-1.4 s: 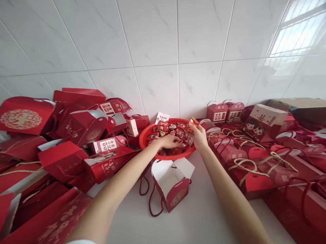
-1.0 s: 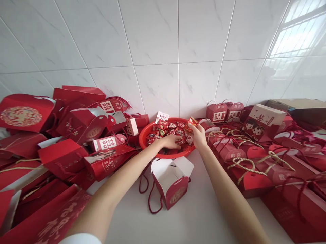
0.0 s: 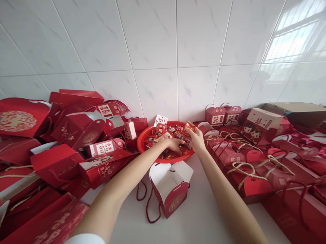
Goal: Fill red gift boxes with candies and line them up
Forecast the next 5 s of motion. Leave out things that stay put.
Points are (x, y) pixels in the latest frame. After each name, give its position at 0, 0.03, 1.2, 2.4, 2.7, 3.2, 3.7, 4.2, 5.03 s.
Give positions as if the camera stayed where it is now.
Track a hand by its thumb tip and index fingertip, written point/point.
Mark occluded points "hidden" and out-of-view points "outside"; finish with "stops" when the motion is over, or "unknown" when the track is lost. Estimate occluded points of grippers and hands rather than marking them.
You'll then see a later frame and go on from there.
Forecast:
left hand: (181, 156)/(186, 148) (181, 156)/(186, 148) (182, 152)/(185, 149) (170, 133)/(168, 127) (167, 133)/(167, 126) (171, 153)/(172, 149) (176, 135)/(175, 131) (179, 132)/(181, 129) (175, 134)/(174, 127)

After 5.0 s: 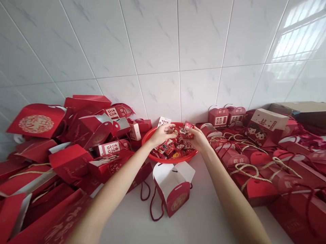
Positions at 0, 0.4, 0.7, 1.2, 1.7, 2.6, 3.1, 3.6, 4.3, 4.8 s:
red gift box with gold round emblem: (174, 188) (174, 188) (174, 188) (174, 195) (172, 197) (173, 198) (175, 200) stops
handful of red wrapped candies: (187, 131) (185, 134) (175, 159) (172, 162) (169, 195) hidden hidden hidden hidden hidden
left hand: (178, 136)/(176, 128) (175, 144)/(170, 134) (166, 169)/(160, 172) (156, 191)/(162, 172) (155, 194)/(162, 172) (169, 191)/(172, 173) (173, 185)/(178, 161) (174, 193)/(176, 181) (175, 195)/(176, 182) (165, 164)/(171, 150)
right hand: (184, 127)/(185, 127) (179, 131)/(179, 129) (171, 155)/(173, 152) (165, 176)/(170, 167) (170, 164)/(168, 169) (178, 212)/(176, 194) (182, 196)/(184, 174) (187, 177)/(191, 194) (189, 193)/(190, 193) (190, 164)/(190, 156)

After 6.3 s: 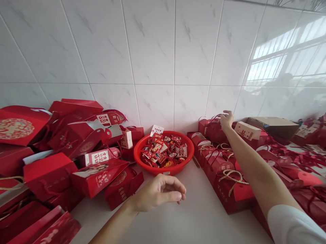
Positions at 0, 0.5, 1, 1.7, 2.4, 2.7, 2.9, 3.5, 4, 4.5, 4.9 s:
red gift box with gold round emblem: (210, 142) (215, 132) (214, 135) (217, 135) stops
red gift box with cord handles: (123, 188) (123, 188) (123, 188) (125, 193) (153, 213) (161, 207) (164, 210) (165, 218) (164, 217) (168, 211) (172, 201)
left hand: (186, 198)/(185, 197) (184, 198)/(185, 197) (178, 196)/(182, 191) (135, 180)/(140, 183) (144, 199)/(149, 200) (149, 202)/(155, 204) (154, 215)/(153, 211) (156, 194)/(167, 184) (141, 193)/(151, 196) outside/(164, 191) (153, 215)/(170, 188)

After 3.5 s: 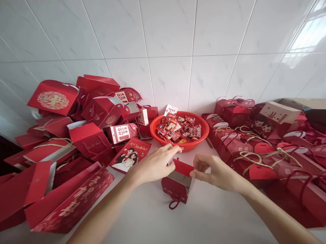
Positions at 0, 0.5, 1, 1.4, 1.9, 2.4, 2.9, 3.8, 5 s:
red gift box with cord handles: (178, 181) (177, 180) (181, 177) (184, 171) (189, 169) stops
handful of red wrapped candies: hidden hidden hidden hidden hidden hidden (191, 120) (194, 121) (199, 123)
left hand: (171, 162)/(180, 156) (158, 161)/(165, 164) (174, 198)/(178, 161) (168, 178)/(183, 160) (175, 183)/(180, 163) (169, 146)/(171, 146) (171, 124)/(170, 123) (180, 132)/(178, 131) (183, 132)/(185, 131)
right hand: (191, 173)/(198, 173) (199, 187)/(180, 183) (187, 187)/(186, 160) (190, 171)/(192, 155) (186, 127)/(184, 127) (184, 140)/(185, 137) (189, 116)/(189, 118) (194, 114)/(193, 115) (200, 118)/(201, 118)

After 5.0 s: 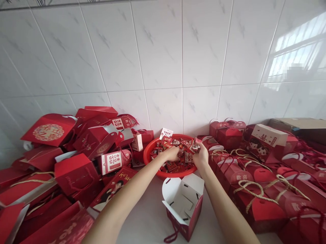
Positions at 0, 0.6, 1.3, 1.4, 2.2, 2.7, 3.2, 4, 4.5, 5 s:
handful of red wrapped candies: (195, 147) (196, 147) (188, 146) (189, 146) (193, 146) (191, 147) (192, 148) (185, 185) (181, 211) (181, 211)
left hand: (179, 158)/(181, 156) (184, 148)/(183, 146) (181, 145)/(187, 140) (182, 146)/(188, 140) unknown
right hand: (194, 142)/(196, 142) (197, 142)/(198, 142) (187, 140)/(187, 141) (185, 142)/(188, 141) (188, 142)/(192, 141) (188, 142)/(191, 141) (186, 151)/(186, 143) (181, 185)/(183, 182) (180, 192)/(176, 187) (190, 180)/(186, 169)

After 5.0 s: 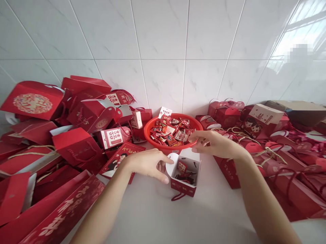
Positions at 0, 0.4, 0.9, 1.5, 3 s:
red gift box with cord handles: (184, 174) (185, 176) (183, 186) (181, 182) (186, 180)
left hand: (168, 183)/(173, 169) (174, 191)/(170, 179) (176, 179)/(168, 173) (183, 166)/(181, 169) (176, 162)/(183, 150)
right hand: (192, 150)/(187, 142) (201, 173)/(192, 148) (195, 179)/(190, 173) (185, 176)/(187, 165) (187, 164)/(185, 163)

